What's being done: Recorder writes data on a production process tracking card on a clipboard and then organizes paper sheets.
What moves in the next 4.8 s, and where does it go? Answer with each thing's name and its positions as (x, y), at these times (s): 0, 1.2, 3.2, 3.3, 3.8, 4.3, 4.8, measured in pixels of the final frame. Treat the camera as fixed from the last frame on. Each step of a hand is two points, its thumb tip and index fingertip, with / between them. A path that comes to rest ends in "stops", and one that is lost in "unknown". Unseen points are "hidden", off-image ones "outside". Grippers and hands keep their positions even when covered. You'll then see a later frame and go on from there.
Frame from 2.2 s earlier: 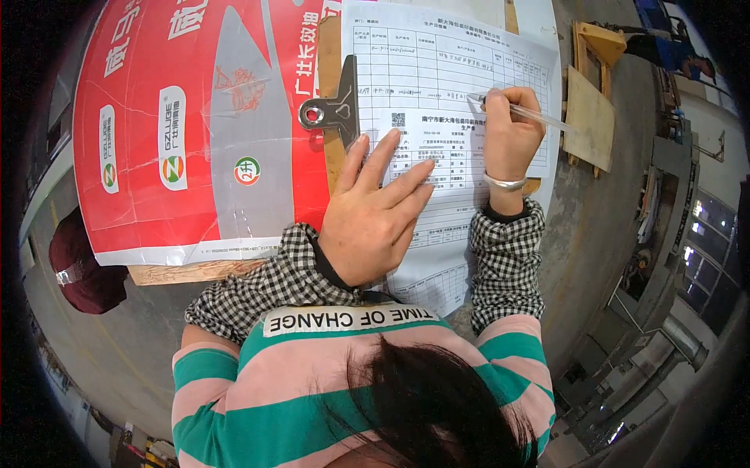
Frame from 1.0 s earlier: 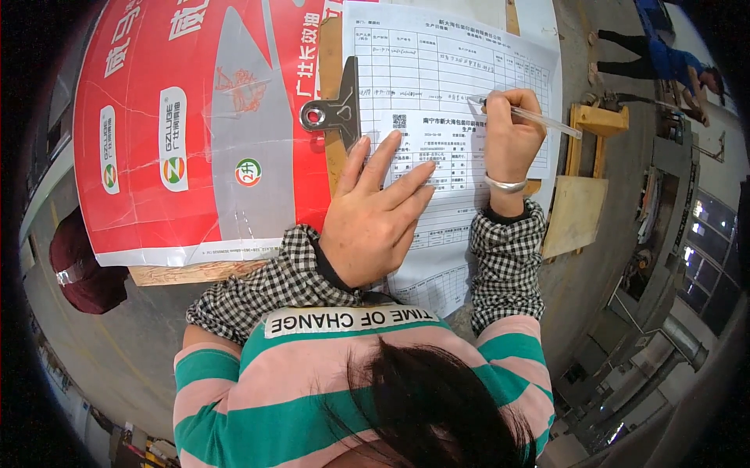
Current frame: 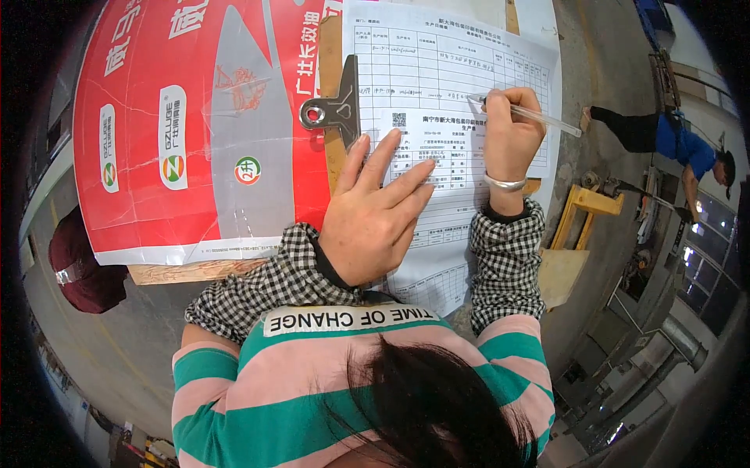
right hand: (494, 92)/(494, 103) (495, 94)/(496, 104) (503, 95)/(504, 105) (504, 94)/(504, 105) (509, 97)/(507, 104) (512, 96)/(511, 106) (505, 97)/(505, 106)

